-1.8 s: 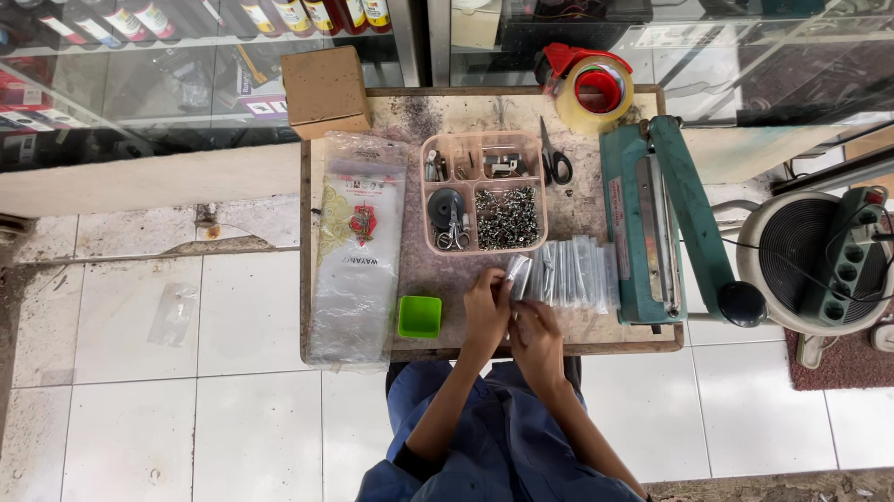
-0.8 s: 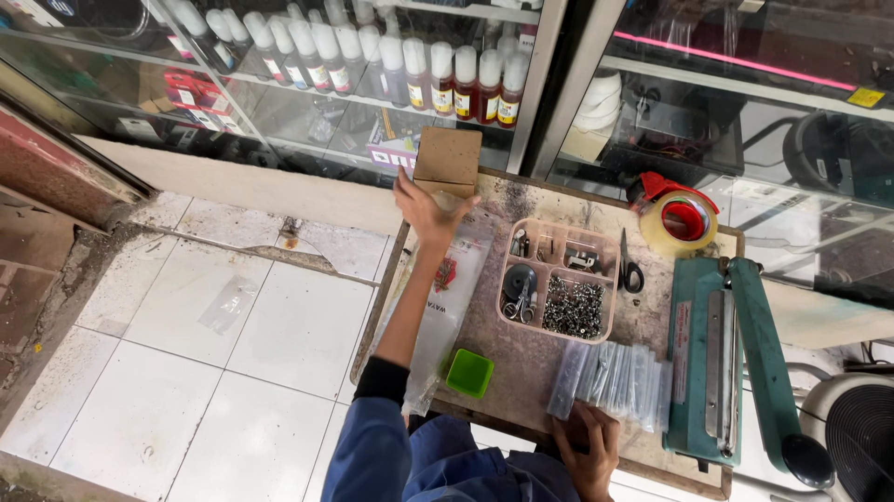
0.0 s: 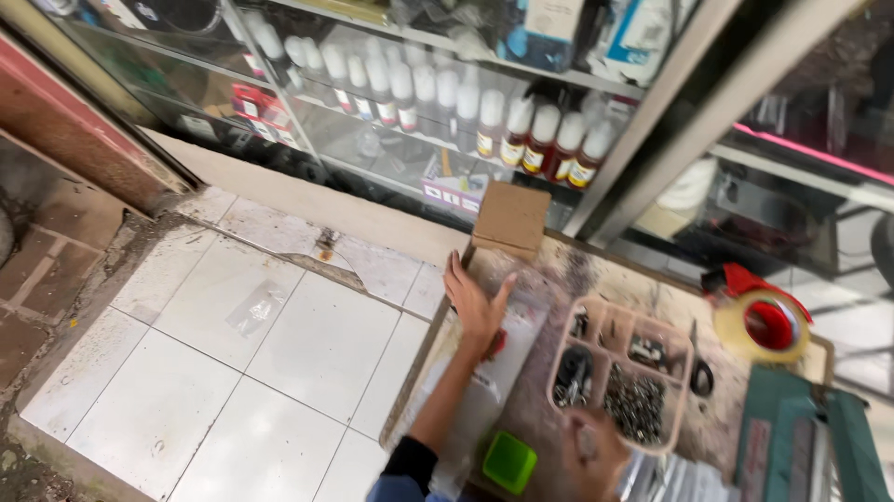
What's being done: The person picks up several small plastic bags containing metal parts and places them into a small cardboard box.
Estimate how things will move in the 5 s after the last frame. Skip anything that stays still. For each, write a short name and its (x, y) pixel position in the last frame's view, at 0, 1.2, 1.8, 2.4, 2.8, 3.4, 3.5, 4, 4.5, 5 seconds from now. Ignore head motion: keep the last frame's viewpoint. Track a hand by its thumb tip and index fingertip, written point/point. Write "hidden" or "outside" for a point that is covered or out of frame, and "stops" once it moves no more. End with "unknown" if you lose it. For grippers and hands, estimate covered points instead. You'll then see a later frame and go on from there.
small brown cardboard box: (510, 223) (539, 256) (617, 468) (566, 486) (554, 476) (554, 477) (553, 476) (556, 479) (510, 456) (460, 400)
small green plastic cup: (508, 462) (508, 462) (508, 462) (553, 387) (514, 348) stops
left hand: (513, 273)/(457, 249) (519, 294)/(481, 250) (537, 435)/(522, 344) (545, 410)/(566, 358) (509, 371)/(517, 323) outside/(518, 418) outside/(522, 416) outside/(515, 426) (523, 489)/(472, 454) (485, 440)/(420, 422)
right hand: (571, 411)/(566, 408) (548, 308)/(558, 215) outside/(646, 434) outside/(580, 451) outside/(562, 443) outside/(512, 455) outside/(516, 455) outside/(510, 453) (509, 494)/outside (459, 427)/(428, 444)

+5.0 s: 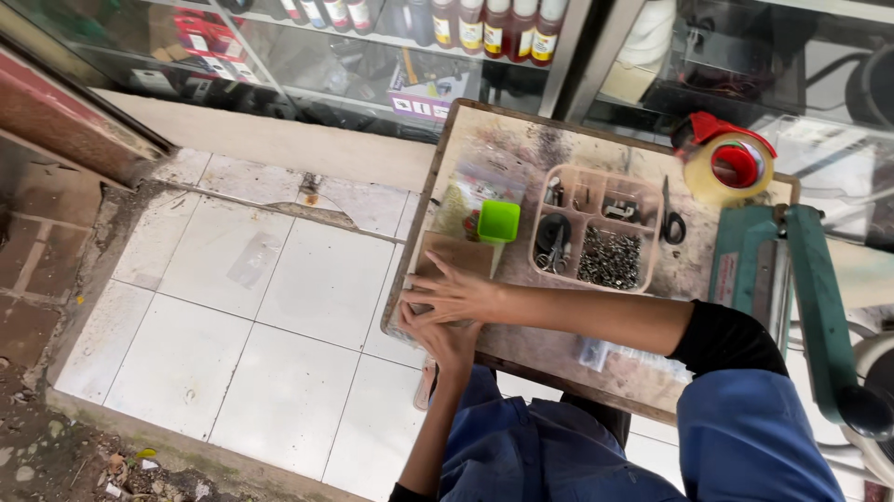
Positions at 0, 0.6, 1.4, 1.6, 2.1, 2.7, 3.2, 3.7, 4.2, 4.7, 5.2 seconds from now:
small green plastic cup: (499, 220) (499, 220) (499, 220) (499, 220) (499, 220) (499, 220) (499, 220) (519, 194) (591, 165) (588, 187) (588, 189)
right hand: (454, 299)/(424, 312) (454, 305)/(429, 317) (451, 311)/(422, 255) (446, 317)/(419, 257) (458, 181)/(449, 174) (481, 140)/(490, 136) (514, 141)/(509, 138) (530, 185)/(531, 181) (607, 143)/(601, 138) (593, 174)/(590, 166) (656, 340)/(653, 332)

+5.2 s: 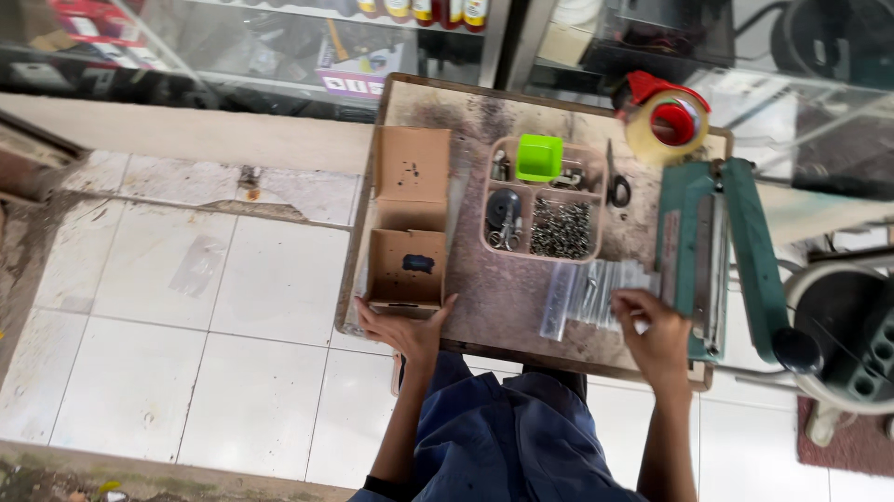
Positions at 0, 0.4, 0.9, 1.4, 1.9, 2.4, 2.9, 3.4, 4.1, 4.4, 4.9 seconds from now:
bundle of long bluish clear plastic bags: (557, 301) (554, 298) (535, 292) (520, 296) (407, 258) (414, 252) (410, 268) (410, 267) (474, 240) (653, 185) (619, 208)
right hand: (616, 303)/(613, 295) (547, 315)/(553, 327) (529, 312)/(540, 307) (520, 315)/(533, 297) (422, 272)/(418, 255) (435, 265)/(436, 253) (423, 282)/(416, 266) (416, 288)/(411, 256) (467, 251)/(471, 225) (644, 194)/(667, 178) (615, 214)/(627, 201)

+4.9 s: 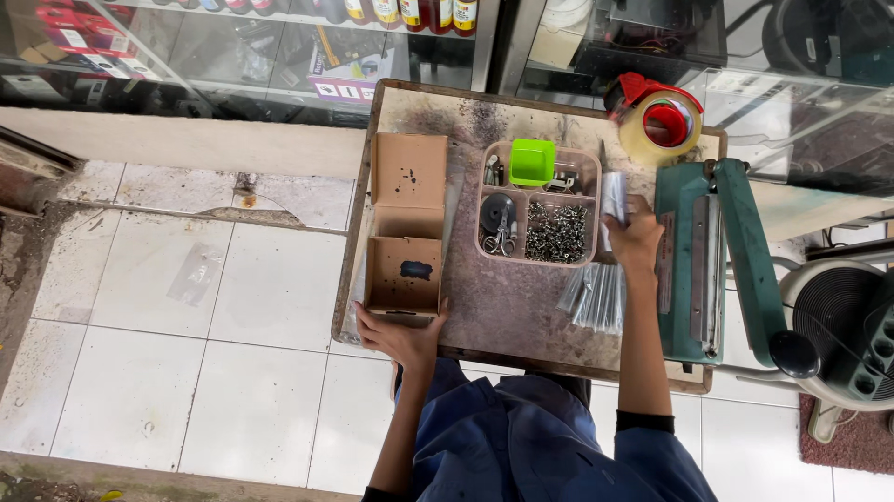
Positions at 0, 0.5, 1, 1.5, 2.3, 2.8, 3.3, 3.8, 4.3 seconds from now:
bundle of long bluish clear plastic bags: (613, 209) (633, 161) (555, 135) (561, 142) stops
pile of small clear plastic bags: (595, 297) (595, 297) (595, 297) (595, 297) (602, 288) (546, 300) (501, 306) (493, 309) (493, 309)
small bundle of clear plastic bags: hidden hidden hidden hidden hidden hidden hidden (546, 293) (535, 315)
left hand: (450, 302)/(356, 303) (447, 304)/(357, 305) (446, 305)/(357, 302) (449, 309)/(347, 314) (577, 303)/(571, 278) (527, 321)/(527, 299) (484, 335)/(471, 312) (432, 327)/(369, 320) (522, 330)/(519, 304)
right hand: (610, 215)/(621, 202) (629, 176)/(637, 158) (577, 138)/(554, 131) (625, 301)/(654, 271) (596, 293)/(641, 282) (541, 303)/(576, 282) (538, 291)/(535, 270) (542, 309)/(553, 288) (531, 330)/(535, 307)

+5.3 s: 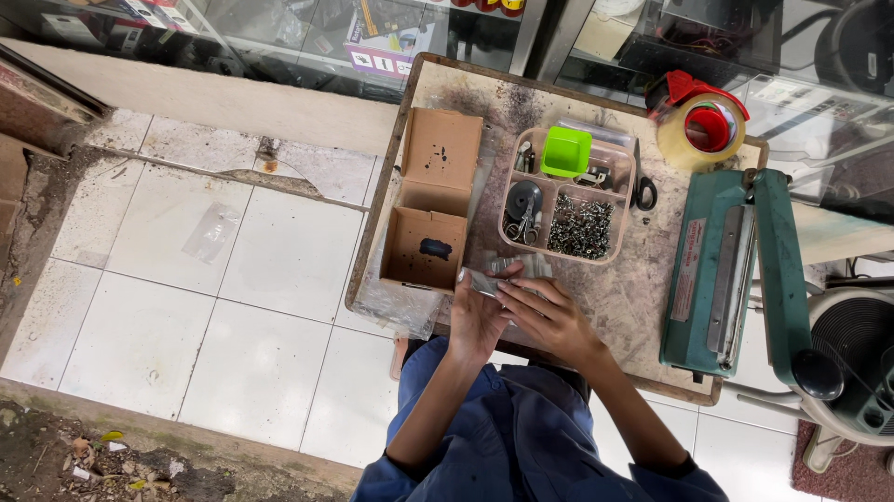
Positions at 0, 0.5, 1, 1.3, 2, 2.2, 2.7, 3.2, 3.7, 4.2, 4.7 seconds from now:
small brown cardboard box: (425, 248) (425, 248) (417, 248) (436, 255) (440, 271) stops
small bundle of clear plastic bags: (489, 286) (475, 293) (465, 250) (424, 256) (415, 270) (420, 277) (422, 277) (421, 275) (415, 270) stops
left hand: (469, 274)/(492, 273) (474, 286)/(470, 279) (422, 295)/(357, 232) (445, 297)/(405, 265) (445, 312)/(414, 284) (445, 312)/(415, 285) (442, 313)/(414, 285) (448, 312)/(417, 280) (460, 306)/(431, 274) (458, 318)/(451, 298) (515, 328)/(507, 298)
right hand: (505, 307)/(498, 297) (492, 308)/(485, 286) (470, 265)/(471, 248) (428, 264)/(429, 247) (436, 282)/(422, 250) (443, 294)/(413, 258) (433, 295)/(410, 260) (429, 293)/(414, 257) (540, 291)/(542, 289) (516, 308)/(535, 291) (518, 302)/(533, 287)

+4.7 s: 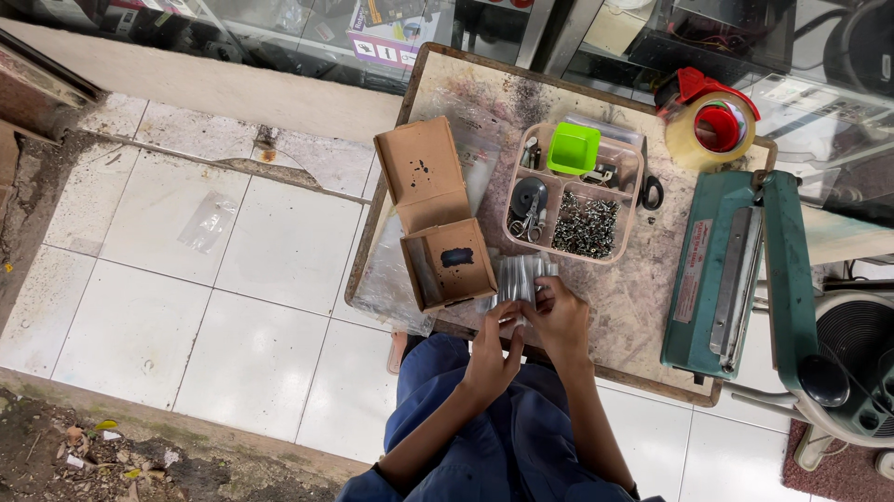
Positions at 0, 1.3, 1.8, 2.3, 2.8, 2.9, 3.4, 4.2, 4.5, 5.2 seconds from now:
small bundle of clear plastic bags: (529, 286) (535, 310) (497, 329) (507, 255) (517, 256) (509, 256) (445, 258) (438, 261) stops
left hand: (518, 327)/(512, 297) (518, 322)/(527, 327) (500, 337)/(509, 328) (440, 288)/(430, 269) (457, 293)/(424, 267) (457, 293)/(424, 266) (455, 309)/(433, 288) (451, 306)/(430, 285) stops
right hand: (521, 301)/(537, 285) (512, 339)/(517, 308) (498, 336)/(492, 315) (504, 261)/(504, 244) (514, 260)/(516, 247) (502, 265)/(504, 249) (442, 258)/(453, 262) (452, 266)/(451, 220) (446, 273)/(428, 235) (500, 269)/(493, 263)

